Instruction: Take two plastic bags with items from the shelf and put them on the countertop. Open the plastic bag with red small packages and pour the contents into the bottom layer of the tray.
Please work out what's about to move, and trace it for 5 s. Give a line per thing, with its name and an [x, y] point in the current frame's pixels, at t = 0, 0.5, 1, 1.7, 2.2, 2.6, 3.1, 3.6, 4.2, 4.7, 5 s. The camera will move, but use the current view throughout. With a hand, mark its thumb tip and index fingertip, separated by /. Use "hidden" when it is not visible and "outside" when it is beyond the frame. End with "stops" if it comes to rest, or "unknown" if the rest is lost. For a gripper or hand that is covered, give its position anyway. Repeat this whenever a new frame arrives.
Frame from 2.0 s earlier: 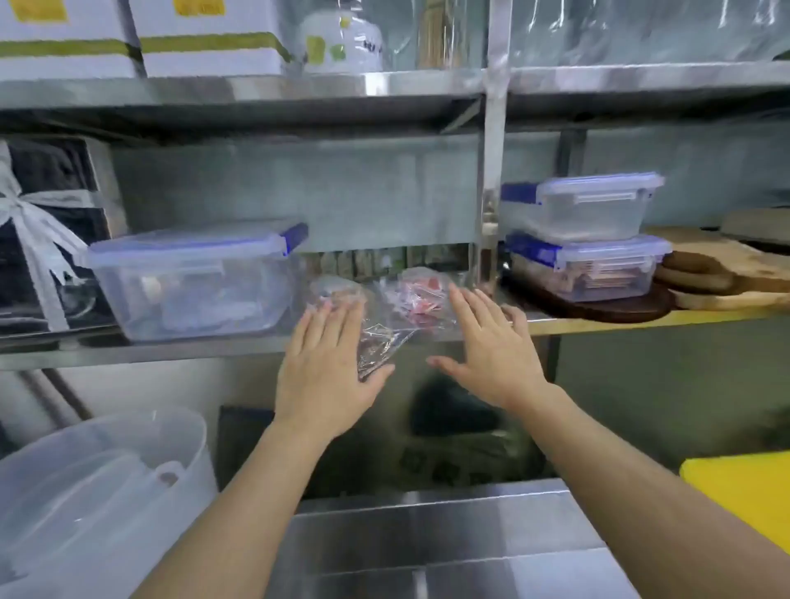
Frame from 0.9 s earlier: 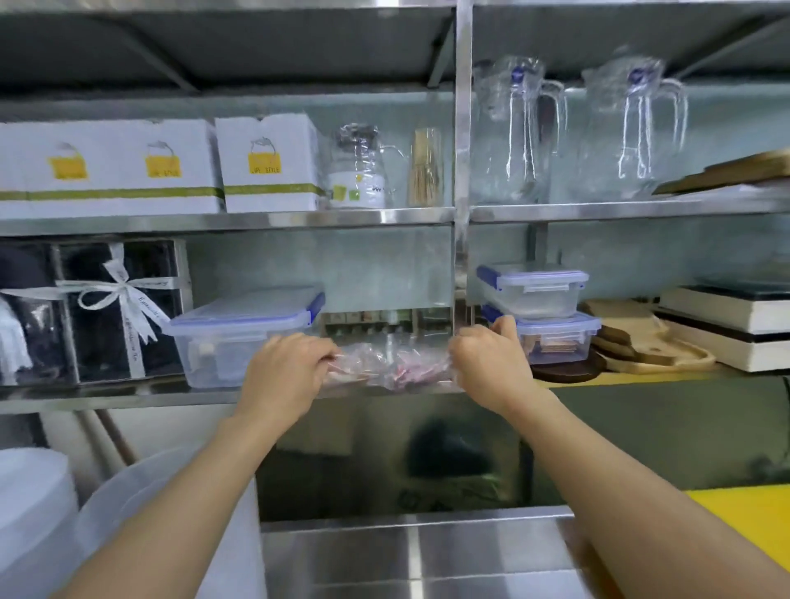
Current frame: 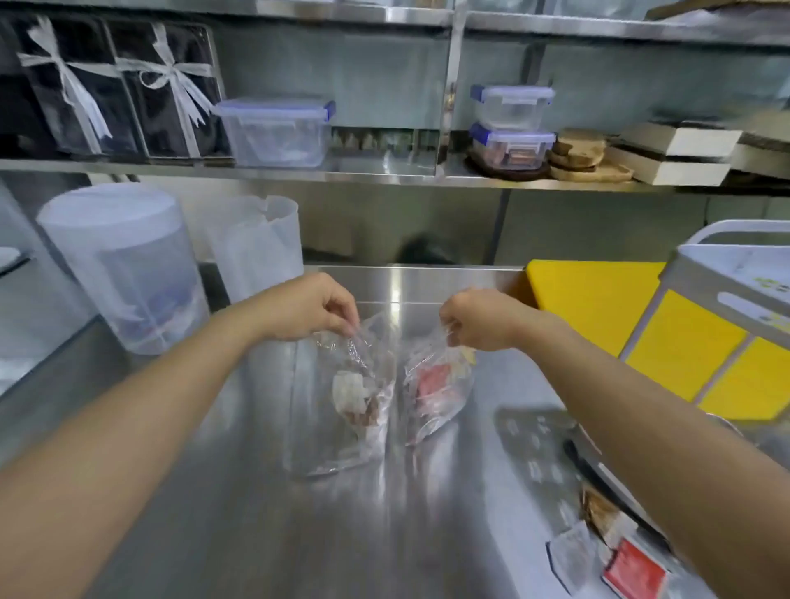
clear plastic bag for red packets: [437, 385] [463, 502] [457, 461] [470, 458] [451, 452] [471, 424] [473, 396] [514, 343] [515, 265] [508, 284] [469, 287]
clear plastic bag for brown packets: [352, 395] [332, 498] [348, 473] [349, 459] stops
bunch of red packets: [432, 385] [450, 512] [446, 480] [459, 484] [469, 512] [484, 468] [479, 469] [484, 504] [480, 406] [523, 416] [567, 401]
bunch of brown and white packets: [359, 400] [341, 538] [348, 486] [366, 572] stops
left hand: [355, 336]/[358, 335] [366, 388]/[367, 385] [372, 393]/[370, 393] [478, 406]/[430, 361] [502, 414]/[515, 423] [473, 320]/[493, 327] [468, 233]/[483, 271] [534, 445]/[484, 342] [490, 282]/[518, 289] [450, 275]/[472, 275] [436, 322]/[441, 325]
right hand: [449, 336]/[457, 336] [455, 410]/[458, 410] [449, 391]/[449, 393] [448, 375]/[475, 351] [474, 418]/[459, 420] [511, 315]/[472, 321] [505, 348]/[488, 338] [529, 322]/[513, 310] [561, 388]/[551, 393] [582, 384]/[594, 384] [630, 354]/[648, 352]

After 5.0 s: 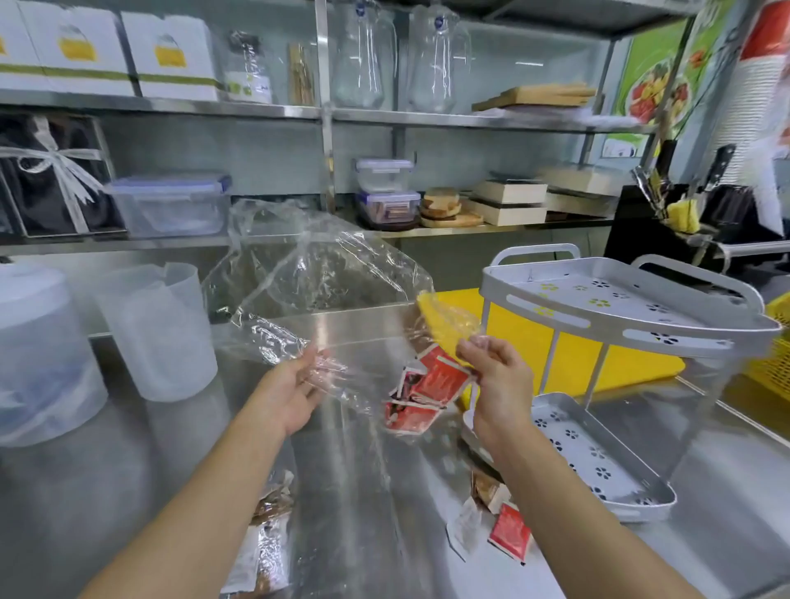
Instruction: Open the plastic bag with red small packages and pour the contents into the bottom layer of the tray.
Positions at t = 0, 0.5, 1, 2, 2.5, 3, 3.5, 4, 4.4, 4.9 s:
clear plastic bag for red packets: [339, 315] [348, 350] [371, 375] [523, 406] [408, 396] [420, 411] [522, 413] [568, 422] [596, 424] [594, 423]
bunch of red packets: [423, 390] [426, 433] [459, 448] [589, 464] [480, 436] [489, 441] [596, 439] [640, 469] [646, 456] [633, 449]
left hand: [322, 349]/[327, 350] [346, 378]/[353, 379] [376, 408]/[379, 411] [550, 447]/[551, 432] [461, 394]/[445, 400] [449, 397]/[457, 398] [521, 444]/[528, 444] [575, 434]/[561, 436] [637, 488]/[586, 430] [582, 478]/[581, 444]
right hand: [456, 346]/[467, 342] [458, 364]/[470, 357] [492, 370]/[506, 369] [599, 391]/[614, 387] [492, 397]/[491, 387] [503, 414]/[503, 418] [617, 404]/[610, 413] [675, 441]/[661, 449] [672, 423]/[665, 433] [661, 411]/[662, 428]

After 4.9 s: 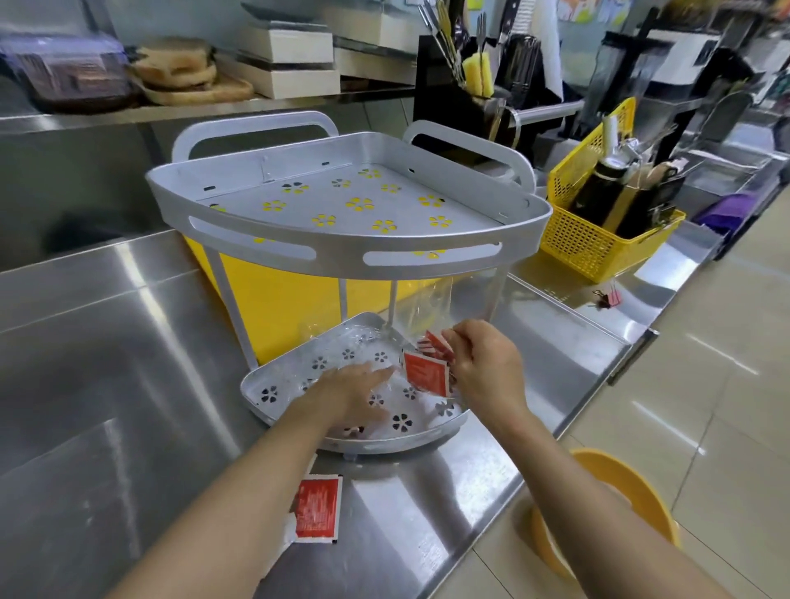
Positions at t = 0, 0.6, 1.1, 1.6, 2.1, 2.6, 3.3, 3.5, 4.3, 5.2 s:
clear plastic bag for red packets: [393, 348] [389, 335] [363, 370] [342, 369] [343, 372] [351, 375] [364, 364] [374, 365] [369, 351] [328, 357]
bunch of red packets: [431, 367] [420, 374] [361, 389] [342, 377] [356, 376] [347, 380] [359, 395] [358, 386] [359, 380] [366, 377]
left hand: [389, 408]/[390, 366] [456, 411]/[411, 366] [343, 351]/[358, 347] [303, 335]/[319, 333] [350, 389]/[335, 362] [333, 327]/[349, 328] [331, 350]/[344, 345] [350, 338]/[344, 323] [303, 323]/[279, 334] [389, 385]/[374, 404]
right hand: [449, 326]/[452, 342] [435, 338]/[439, 354] [389, 372]/[382, 335] [387, 327]/[383, 330] [378, 345]/[373, 349] [385, 339]/[390, 318] [389, 358]/[401, 329] [431, 344]/[434, 350] [442, 321]/[393, 290] [389, 346]/[372, 330]

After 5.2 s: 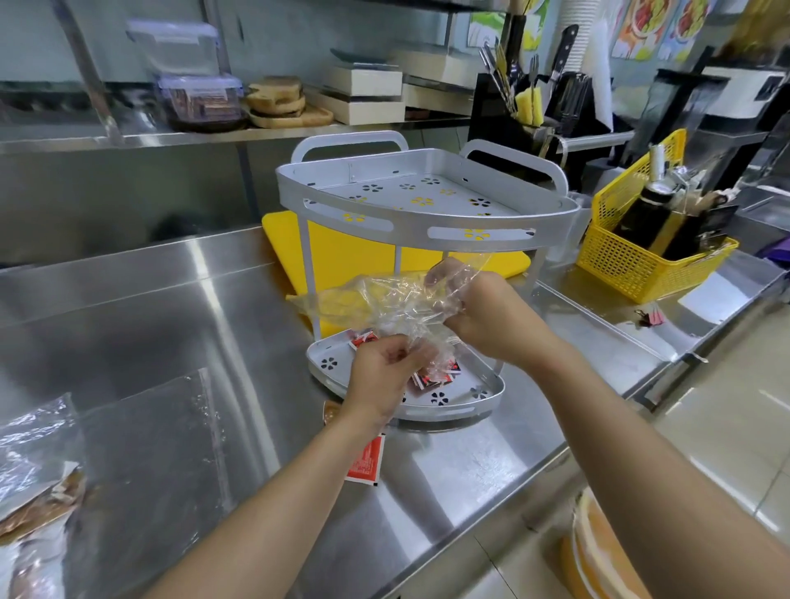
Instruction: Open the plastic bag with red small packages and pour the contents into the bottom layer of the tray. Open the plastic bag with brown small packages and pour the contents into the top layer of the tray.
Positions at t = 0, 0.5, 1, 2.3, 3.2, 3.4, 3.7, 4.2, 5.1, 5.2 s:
clear plastic bag for red packets: [393, 306] [83, 326] outside hidden hidden hidden hidden hidden hidden hidden
clear plastic bag for brown packets: [37, 500] [37, 500] [37, 500] [63, 505] [74, 504] [103, 482] [123, 471] [57, 420] [46, 391] [70, 376]
bunch of brown and white packets: [37, 525] [37, 525] [37, 525] [42, 560] [6, 549] [34, 537] [47, 499] [70, 430] [122, 449] [115, 442]
left hand: [434, 347]/[420, 365] [277, 349]/[262, 372] outside outside outside outside outside/[26, 374] outside [4, 301]/[14, 301] outside
right hand: [437, 311]/[426, 296] [265, 304]/[266, 287] outside outside/[49, 472] [53, 453]/[87, 349] [111, 391]/[118, 375] [131, 371]/[97, 362] [126, 369]/[138, 361] [77, 348]/[109, 352] [120, 358]/[144, 352]

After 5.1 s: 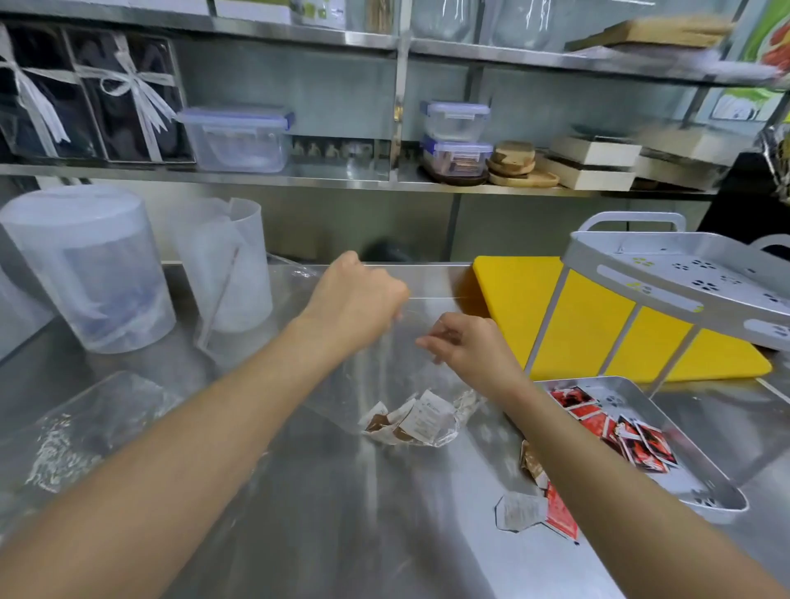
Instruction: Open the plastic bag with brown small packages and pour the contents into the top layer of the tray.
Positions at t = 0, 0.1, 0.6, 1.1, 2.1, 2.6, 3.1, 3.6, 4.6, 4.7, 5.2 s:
clear plastic bag for brown packets: [358, 358] [373, 353] [392, 330] [399, 334] [618, 149] outside outside outside [760, 209] [737, 206] [747, 175]
bunch of brown and white packets: [413, 420] [410, 413] [443, 392] [473, 391] [643, 202] outside outside outside outside outside outside
left hand: [394, 297]/[392, 298] [395, 281]/[388, 285] [396, 252]/[386, 257] [458, 289]/[459, 250] [693, 12]/[678, 25] outside outside [724, 163]/[688, 115] outside/[692, 9] [750, 98]/[628, 45] [689, 137]/[693, 136]
right hand: [414, 338]/[427, 346] [431, 353]/[444, 353] [505, 330]/[500, 336] [515, 301]/[514, 308] [648, 287]/[658, 271] outside outside outside outside outside outside

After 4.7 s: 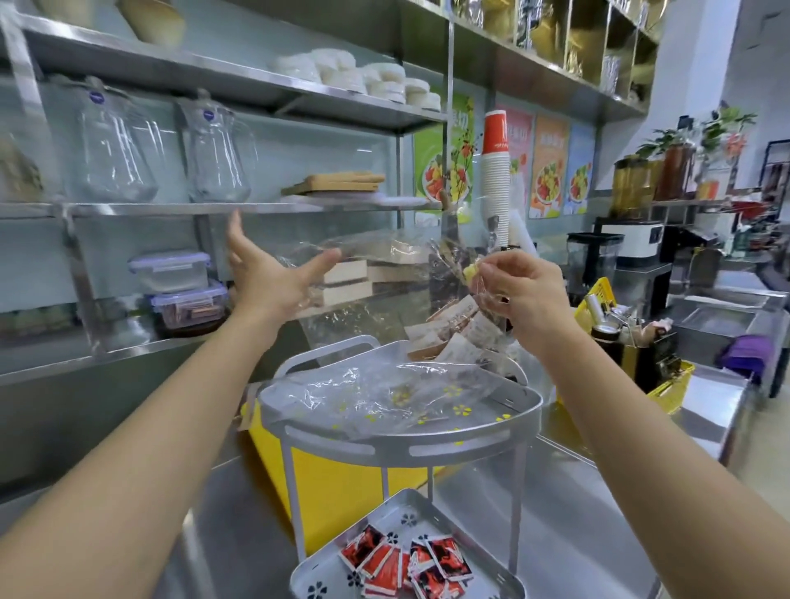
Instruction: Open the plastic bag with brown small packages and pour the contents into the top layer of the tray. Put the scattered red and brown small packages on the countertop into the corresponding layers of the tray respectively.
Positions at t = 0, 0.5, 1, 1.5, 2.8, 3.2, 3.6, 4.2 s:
clear plastic bag for brown packets: [377, 333] [369, 307] [385, 255] [360, 222] outside hidden hidden hidden
bunch of brown and white packets: [454, 333] [428, 320] [402, 393] stops
left hand: [342, 251]/[241, 215] [321, 283]/[319, 283] [331, 279]/[325, 268] [288, 273]/[287, 272] outside unknown
right hand: [477, 269]/[480, 268] [471, 234]/[475, 235] [486, 171]/[487, 173] [470, 247]/[472, 248] outside outside outside outside

